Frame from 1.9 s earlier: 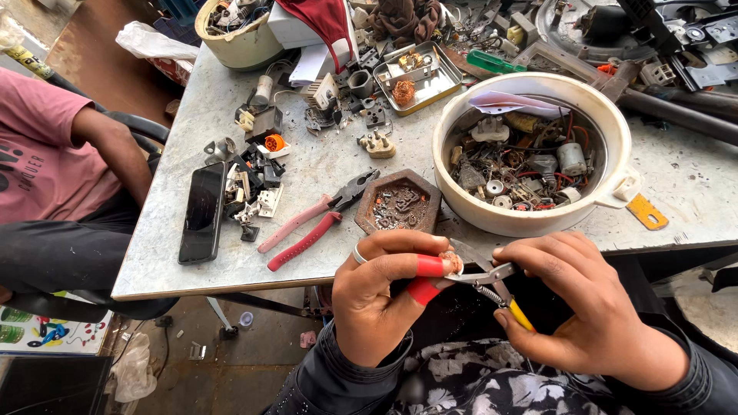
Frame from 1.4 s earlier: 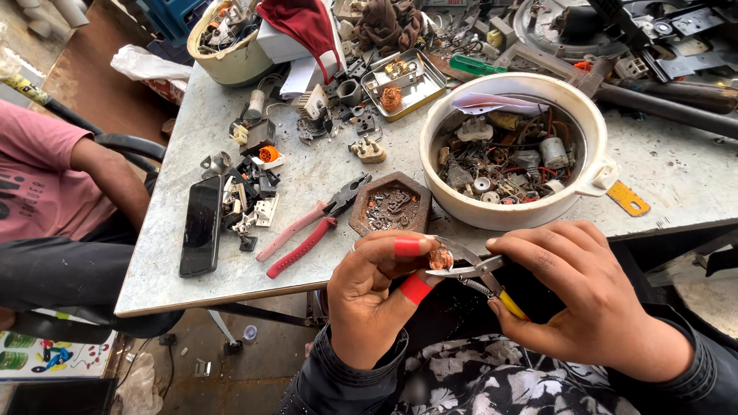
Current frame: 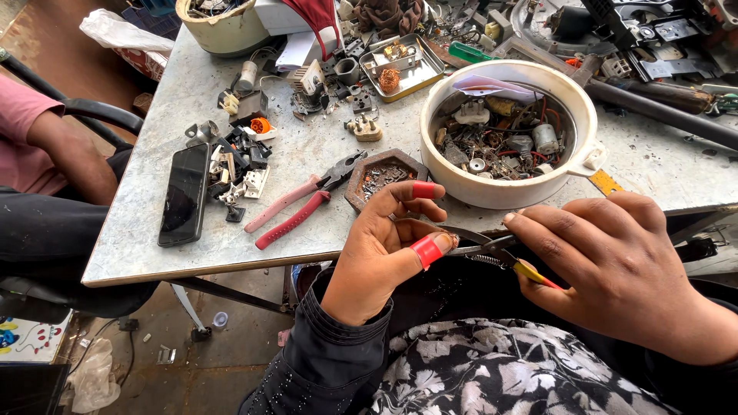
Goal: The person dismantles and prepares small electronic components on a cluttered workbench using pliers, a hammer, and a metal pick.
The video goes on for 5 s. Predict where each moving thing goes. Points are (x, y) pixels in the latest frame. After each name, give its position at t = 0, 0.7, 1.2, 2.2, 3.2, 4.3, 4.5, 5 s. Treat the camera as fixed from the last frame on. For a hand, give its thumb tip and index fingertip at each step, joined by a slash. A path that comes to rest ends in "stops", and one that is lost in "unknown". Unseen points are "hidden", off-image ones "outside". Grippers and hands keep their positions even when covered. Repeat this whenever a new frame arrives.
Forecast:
snips with yellow and red handles: (503, 254) (511, 253) (512, 247) (521, 252) (531, 269) (527, 274) (527, 274) (509, 250)
small copper wire coil: (453, 240) (458, 240) (462, 243) hidden (467, 261) (474, 265) (474, 264) (461, 229)
left hand: (445, 247)/(437, 193) (448, 247)/(441, 193) (449, 248)/(455, 199) (455, 259)/(458, 208) (447, 262)/(443, 234) (451, 264)/(449, 235) (447, 266)/(444, 236) (446, 243)/(456, 218)
right hand: (526, 272)/(514, 218) (540, 278)/(523, 219) (544, 268)/(523, 215) (555, 266)/(531, 220) (563, 293)/(540, 235) (554, 290)/(537, 235) (548, 294)/(538, 235) (514, 269)/(518, 218)

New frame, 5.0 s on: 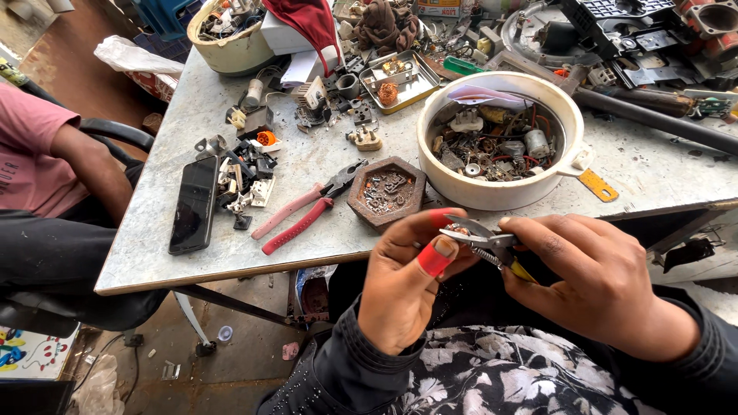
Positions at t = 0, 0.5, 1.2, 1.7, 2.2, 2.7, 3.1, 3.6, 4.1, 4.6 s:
snips with yellow and red handles: (503, 249) (490, 241) (485, 260) (480, 270) (491, 269) (496, 279) (497, 275) (508, 275) (508, 277) (509, 282)
small copper wire coil: (457, 231) (446, 223) (450, 242) (455, 257) (465, 261) (470, 273) (471, 267) (472, 272) (467, 273) (463, 272)
left hand: (443, 243)/(452, 220) (447, 235)/(449, 221) (443, 248)/(442, 223) (457, 264)/(457, 237) (464, 277)/(461, 248) (465, 296)/(457, 262) (462, 285)/(459, 261) (463, 286)/(463, 269) (468, 291)/(460, 276) (466, 298)/(463, 284)
right hand: (509, 268)/(510, 219) (495, 268)/(495, 218) (470, 278)/(488, 232) (469, 283)/(479, 236) (482, 278)/(498, 233) (491, 295)/(496, 241) (490, 294)/(499, 237) (497, 282)/(509, 237) (500, 283)/(509, 240) (510, 267)/(518, 240)

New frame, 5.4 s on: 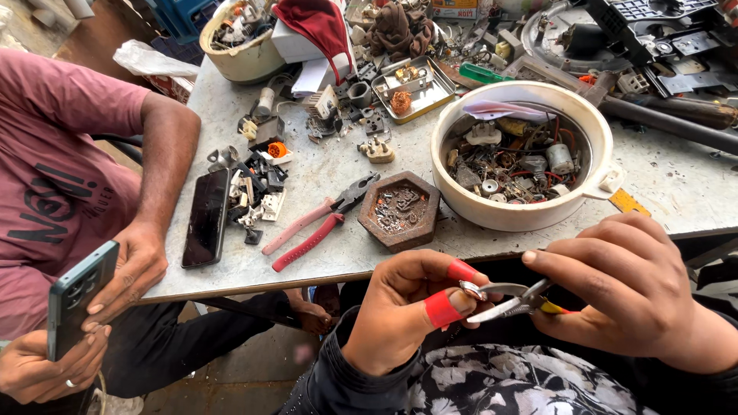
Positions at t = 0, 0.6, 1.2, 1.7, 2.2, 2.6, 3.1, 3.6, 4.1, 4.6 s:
snips with yellow and red handles: (533, 301) (526, 301) (527, 306) (528, 298) (532, 291) (531, 293) (535, 291) (534, 283) stops
small copper wire coil: (473, 290) (464, 272) (485, 298) (489, 286) (481, 272) (481, 266) (489, 270) stops
left hand: (465, 297)/(475, 276) (453, 274)/(462, 251) (474, 290)/(480, 270) (474, 282)/(486, 259) (465, 274)/(472, 250) (464, 269)/(478, 240) (471, 269)/(482, 243) (471, 266)/(484, 246) (478, 269)/(484, 242) (474, 269)/(472, 252)

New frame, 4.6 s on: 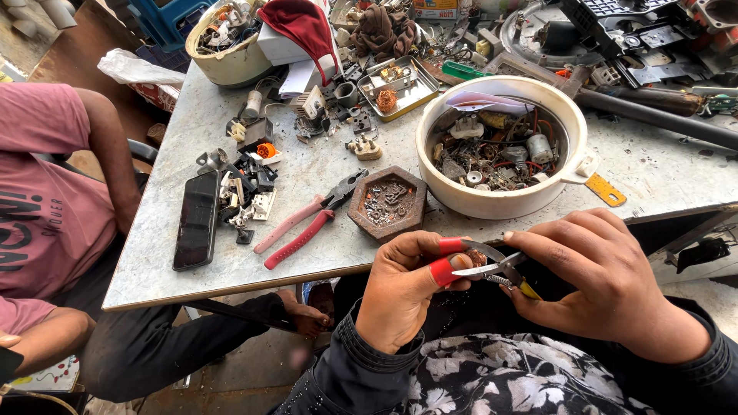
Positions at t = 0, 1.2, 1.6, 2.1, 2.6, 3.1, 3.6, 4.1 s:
snips with yellow and red handles: (512, 272) (515, 275) (517, 276) (515, 276) (523, 276) (523, 274) (523, 280) (523, 285)
right hand: (517, 286)/(510, 234) (520, 287)/(518, 241) (521, 289)/(517, 240) (518, 295)/(514, 250) (522, 292)/(522, 244) (526, 290)/(522, 240) (525, 298)/(518, 249) (530, 307)/(520, 251)

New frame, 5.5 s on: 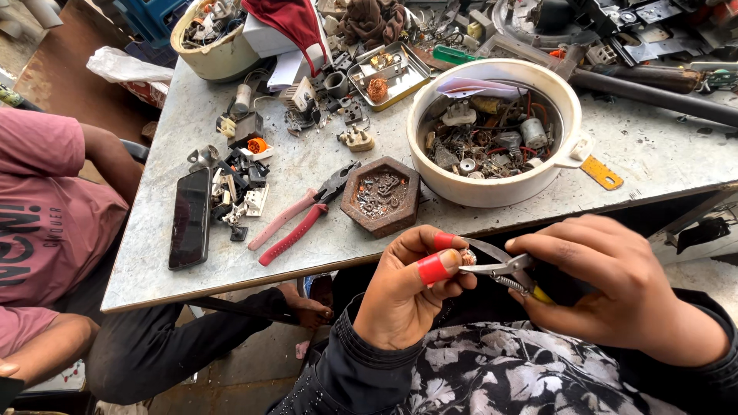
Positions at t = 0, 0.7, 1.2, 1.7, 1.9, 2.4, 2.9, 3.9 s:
snips with yellow and red handles: (521, 274) (514, 275) (514, 274) (514, 267) (514, 266) (507, 266) (505, 263) (504, 271)
small copper wire coil: (467, 258) (473, 264) (477, 260) (482, 255) (481, 255) (474, 252) (477, 249) (476, 257)
left hand: (448, 256)/(453, 244) (456, 260)/(461, 242) (460, 264)/(460, 239) (473, 275)/(464, 245) (474, 278)/(463, 246) (467, 271)/(455, 251) (470, 269)/(456, 253) (466, 275)/(456, 258)
right hand: (524, 299)/(517, 244) (519, 294)/(513, 236) (517, 293)/(512, 235) (509, 286)/(512, 232) (507, 285)/(512, 230) (504, 285)/(502, 233) (497, 275)/(503, 226) (503, 288)/(500, 239)

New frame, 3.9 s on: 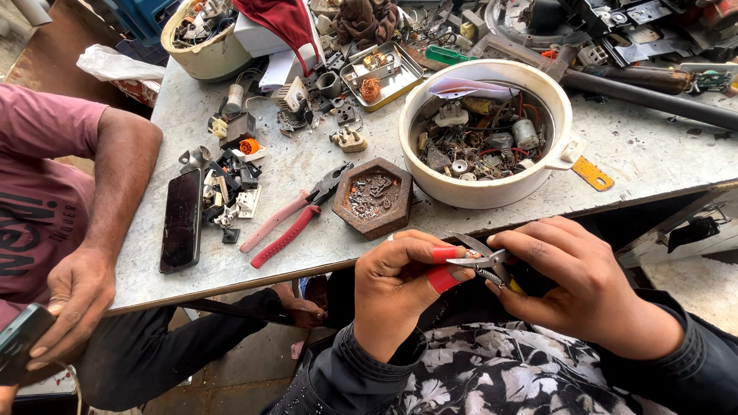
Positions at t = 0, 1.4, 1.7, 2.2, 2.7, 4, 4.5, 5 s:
snips with yellow and red handles: (499, 270) (633, 163) (628, 171) (611, 144) (611, 144) (611, 144) hidden hidden
small copper wire coil: (472, 256) (429, 218) (419, 200) (417, 195) (397, 204) stops
flat blade with yellow handle: (588, 172) (588, 172) (588, 172) (554, 176) (612, 174) (402, 201) (423, 192) (411, 197)
left hand: (461, 275)/(452, 257) (416, 226)/(418, 204) (414, 219)/(412, 187) (412, 212)/(412, 179) (404, 210)/(399, 191) (390, 222)/(394, 192) (394, 216)/(393, 195) (396, 212)/(388, 196)
right hand: (499, 287)/(495, 237) (625, 177)/(630, 134) (609, 140)/(599, 127) (554, 212)/(565, 183) (636, 197)/(622, 161) (465, 218)/(421, 193) (485, 216)/(446, 189) (472, 219)/(433, 194)

